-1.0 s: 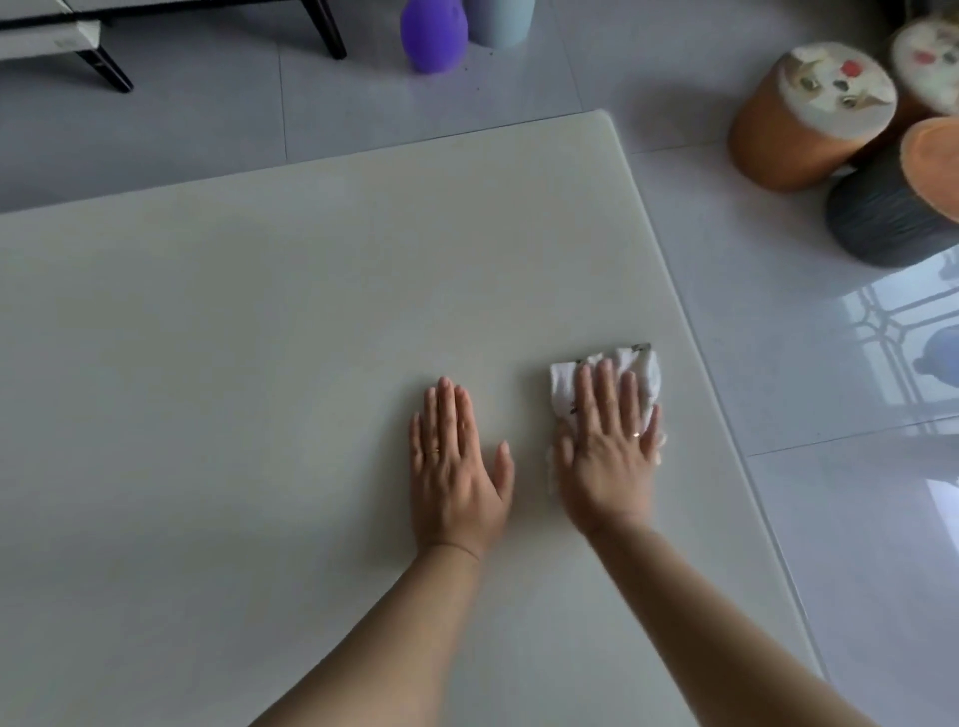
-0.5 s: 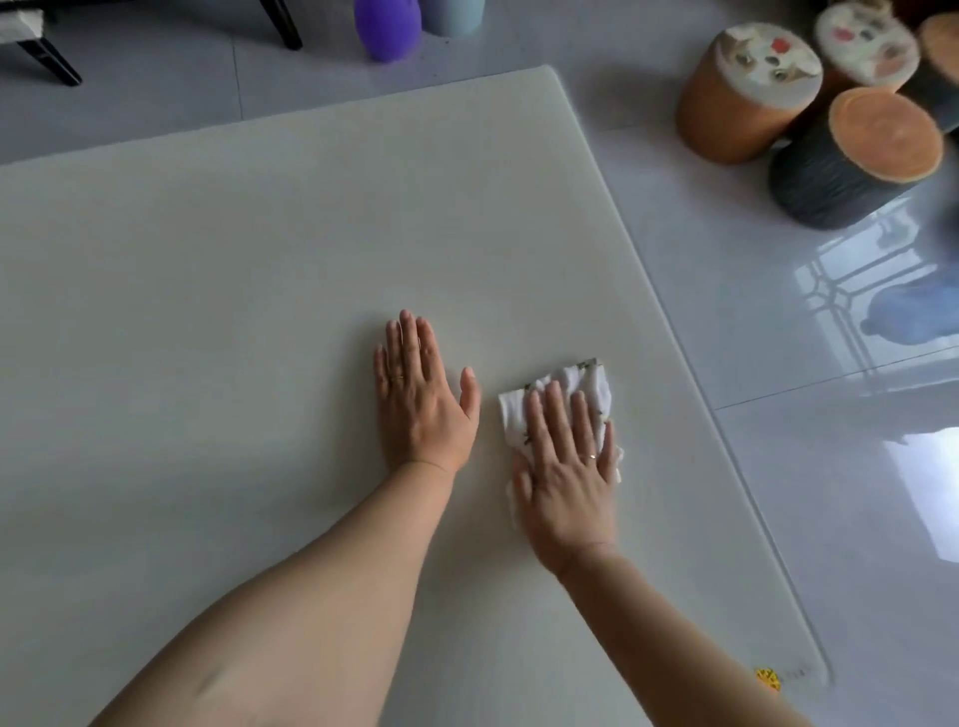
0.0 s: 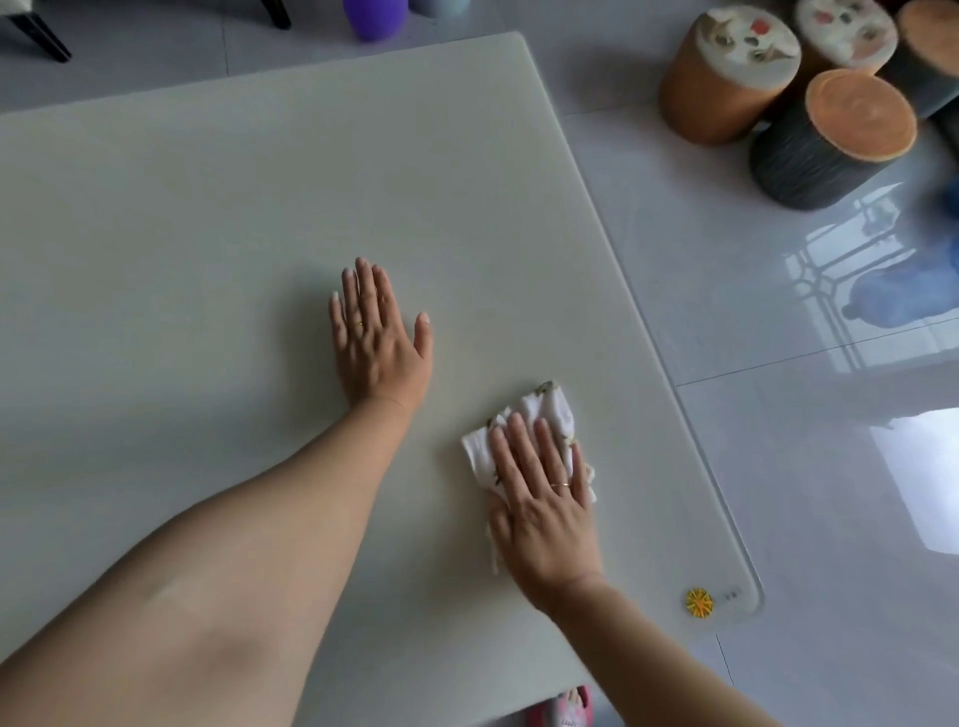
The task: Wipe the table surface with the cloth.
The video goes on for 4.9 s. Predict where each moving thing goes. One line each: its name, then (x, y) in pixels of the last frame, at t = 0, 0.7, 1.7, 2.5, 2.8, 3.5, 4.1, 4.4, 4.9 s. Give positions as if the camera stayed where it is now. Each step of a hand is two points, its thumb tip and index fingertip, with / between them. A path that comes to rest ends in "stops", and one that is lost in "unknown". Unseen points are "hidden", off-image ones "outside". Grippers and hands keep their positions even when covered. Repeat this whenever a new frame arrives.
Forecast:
white patterned cloth: (527, 454) (637, 524) (677, 488) (611, 374) (597, 341) (520, 240) (542, 197) (540, 149) (527, 82)
left hand: (416, 317)/(371, 271) (486, 444)/(439, 394) (505, 399)/(461, 351) (508, 403)/(463, 356) (507, 401)/(461, 360) (504, 405)/(458, 361) (469, 214)/(434, 169) (473, 217)/(441, 175) (474, 215)/(439, 177)
right hand: (497, 499)/(499, 426) (609, 557)/(612, 483) (634, 497)/(661, 437) (592, 409)/(579, 349) (554, 364)/(575, 304) (497, 273)/(487, 216) (532, 230)/(513, 177) (507, 158)/(517, 115) (499, 91)/(510, 50)

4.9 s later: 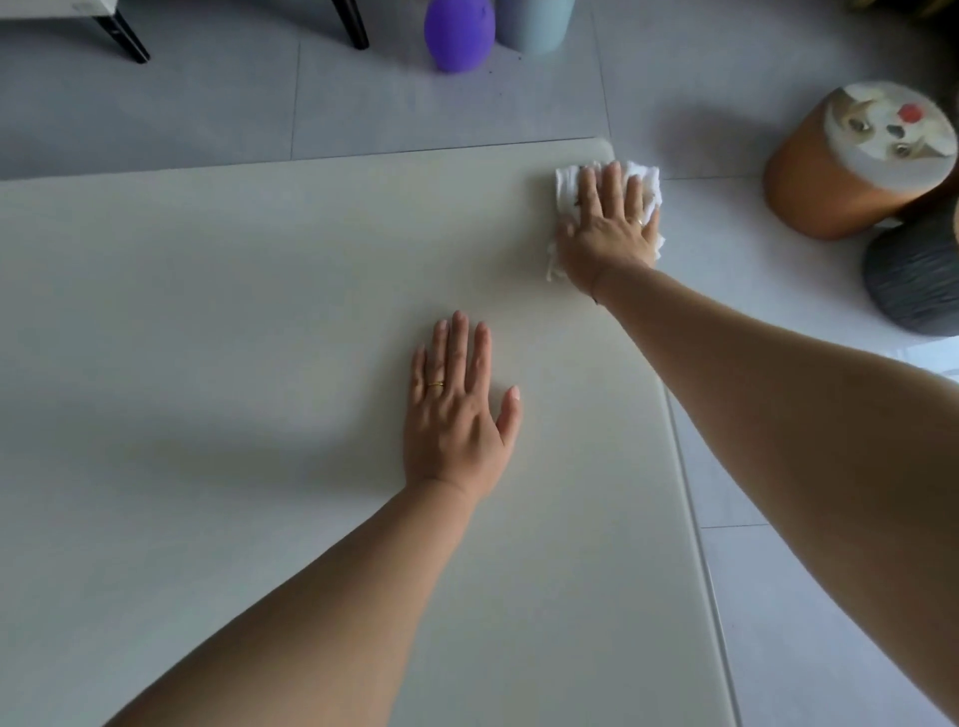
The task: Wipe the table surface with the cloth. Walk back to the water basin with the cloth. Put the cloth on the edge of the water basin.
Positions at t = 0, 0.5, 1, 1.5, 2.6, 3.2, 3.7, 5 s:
white patterned cloth: (607, 210) (598, 190) (594, 458) outside hidden hidden hidden outside
left hand: (508, 388)/(475, 326) (508, 390)/(475, 328) (508, 442)/(479, 381) outside/(495, 699) unknown
right hand: (570, 218)/(592, 167) (558, 199)/(578, 145) (552, 479)/(569, 411) outside unknown

